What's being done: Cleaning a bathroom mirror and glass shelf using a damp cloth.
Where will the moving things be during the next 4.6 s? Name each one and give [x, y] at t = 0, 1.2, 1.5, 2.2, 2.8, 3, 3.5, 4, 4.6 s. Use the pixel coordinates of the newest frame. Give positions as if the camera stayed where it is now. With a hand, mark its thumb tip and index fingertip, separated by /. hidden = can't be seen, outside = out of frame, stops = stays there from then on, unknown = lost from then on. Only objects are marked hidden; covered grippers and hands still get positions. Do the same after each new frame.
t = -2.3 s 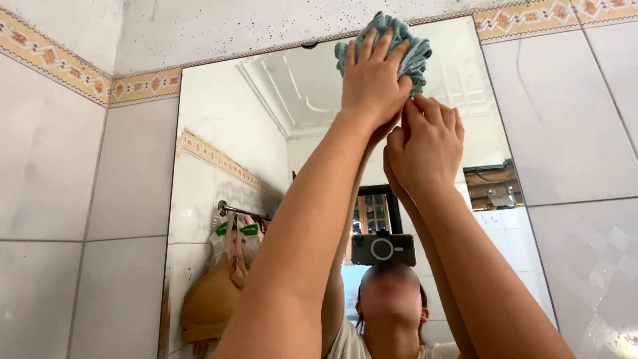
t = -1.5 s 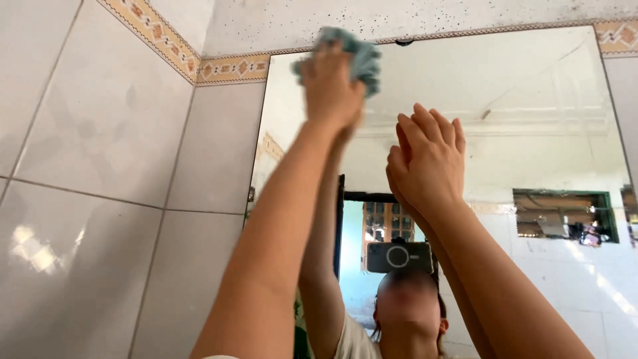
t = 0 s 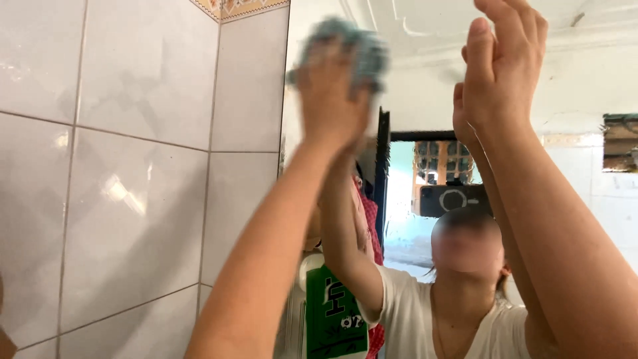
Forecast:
blue-green cleaning cloth: [341, 60] [396, 99] [296, 60] outside outside outside outside outside outside
left hand: [372, 87]/[355, 42] [414, 135]/[405, 87] [315, 73]/[301, 48] outside outside outside outside outside [566, 9]/outside
right hand: [488, 27]/[478, 5] [480, 37]/[460, 37] [462, 35]/[450, 34] [459, 49]/[452, 38] [462, 57]/[454, 44] [472, 54]/[460, 39] [608, 72]/[617, 32] outside outside

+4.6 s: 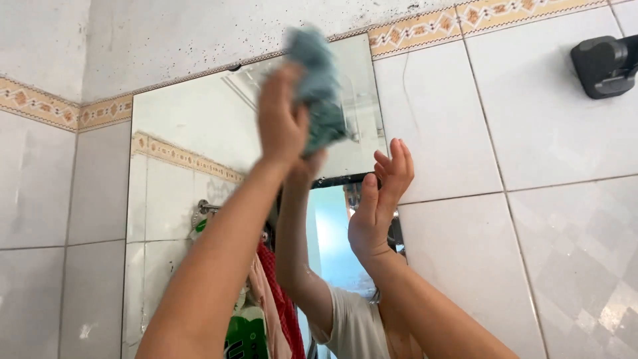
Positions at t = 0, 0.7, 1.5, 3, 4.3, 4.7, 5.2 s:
blue-green cleaning cloth: [311, 75] [369, 57] [346, 91] [333, 173] [222, 104] [174, 85] [152, 184]
left hand: [300, 107]/[295, 75] [373, 88]/[378, 51] [349, 119]/[353, 82] [343, 221]/[337, 179] [125, 284]/[115, 252] [116, 288]/[118, 260] [100, 341]/[104, 314]
right hand: [372, 177]/[395, 142] [381, 170]/[401, 137] [377, 173]/[373, 156] [322, 198]/[317, 169] [188, 119]/[209, 75] [148, 99]/[156, 57] [147, 221]/[134, 175]

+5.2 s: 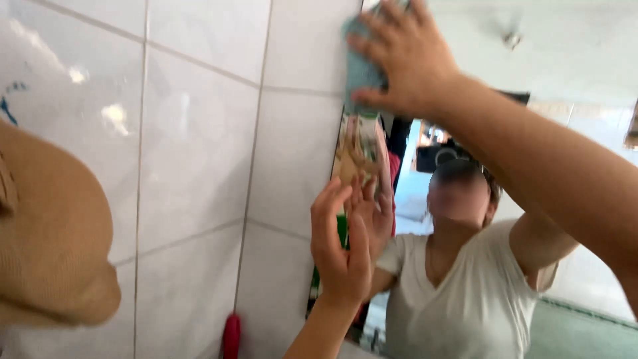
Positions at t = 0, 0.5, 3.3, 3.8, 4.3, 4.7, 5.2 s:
blue-green cleaning cloth: [371, 58] hidden [486, 297] [557, 284] [568, 333] outside [362, 296]
left hand: [354, 217]/[349, 191] [377, 293]/[352, 255] outside/[511, 354] outside outside outside/[520, 354] outside/[305, 337]
right hand: [355, 102]/[350, 42] [336, 139]/[348, 136] outside/[461, 296] [547, 321]/[542, 255] unknown

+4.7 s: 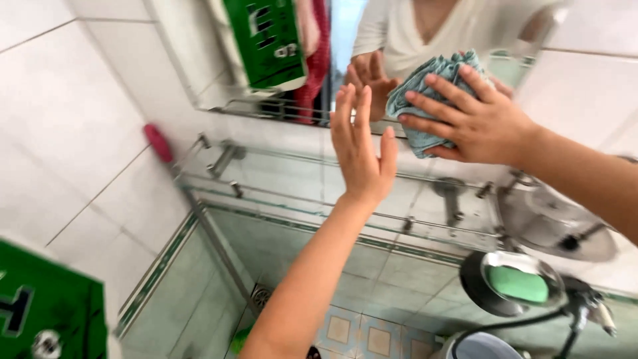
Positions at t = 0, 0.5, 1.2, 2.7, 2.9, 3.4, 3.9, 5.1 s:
blue-green cleaning cloth: [437, 102] [252, 83] [179, 9] [260, 112] [213, 101] [359, 138] [465, 136] [434, 201]
left hand: [389, 128]/[363, 91] [221, 137]/[182, 120] [229, 141]/[197, 119] [217, 131]/[189, 113] [217, 126]/[190, 107] [229, 123]/[207, 106] [372, 159]/[361, 133] [409, 201]/[410, 185]
right hand: [426, 149]/[403, 116] [264, 133]/[222, 95] [184, 31]/[195, 19] [276, 140]/[246, 120] [220, 135]/[200, 115] [371, 163]/[348, 151] [516, 137]/[475, 133] [430, 226]/[421, 189]

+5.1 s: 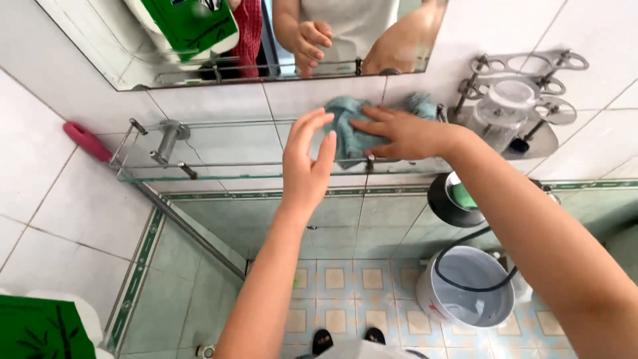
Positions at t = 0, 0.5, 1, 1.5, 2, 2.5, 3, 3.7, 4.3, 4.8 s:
blue-green cleaning cloth: [367, 128] [359, 139] [298, 133] [279, 136] [342, 149] [254, 151] [259, 152] [256, 157] [237, 157] [360, 139]
left hand: [332, 132]/[330, 116] [335, 123]/[340, 113] [294, 165]/[307, 143] [296, 160]/[290, 135] [361, 145]/[343, 143] [251, 165]/[238, 149] [276, 190]/[263, 179] [244, 194]/[235, 186] [240, 166]/[222, 150] [373, 149]/[371, 129]
right hand: [368, 153]/[352, 118] [363, 143]/[343, 109] [397, 117]/[395, 101] [399, 114]/[396, 105] [403, 115]/[398, 106] [402, 116]/[399, 108] [400, 119]/[398, 112] [391, 130]/[391, 117] [389, 131]/[390, 120] [455, 147]/[447, 140]

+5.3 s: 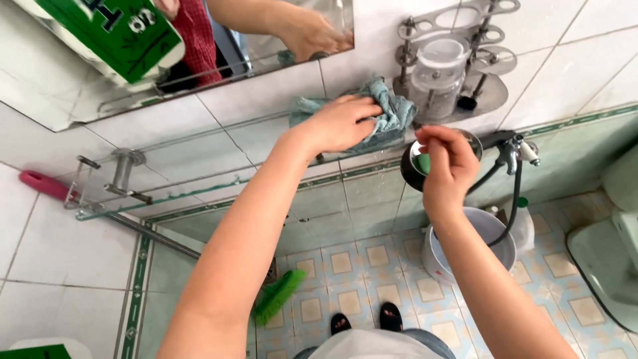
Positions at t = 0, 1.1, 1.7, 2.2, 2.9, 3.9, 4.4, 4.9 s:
blue-green cleaning cloth: [364, 120] [355, 135] [360, 153] [363, 185] [303, 205] [213, 254] [315, 182] [202, 210]
left hand: [370, 125]/[381, 112] [363, 120]/[359, 118] [352, 181]/[355, 177] [337, 217]/[317, 203] [289, 210]/[264, 194] [191, 251]/[204, 238] [274, 184]/[286, 171] [172, 217]/[182, 193]
right hand: [436, 137]/[429, 129] [385, 173]/[395, 167] [387, 163]/[384, 159] [340, 247]/[339, 244] [309, 249]/[294, 214] [223, 262]/[200, 261] [261, 156]/[248, 147] [257, 152]/[253, 135]

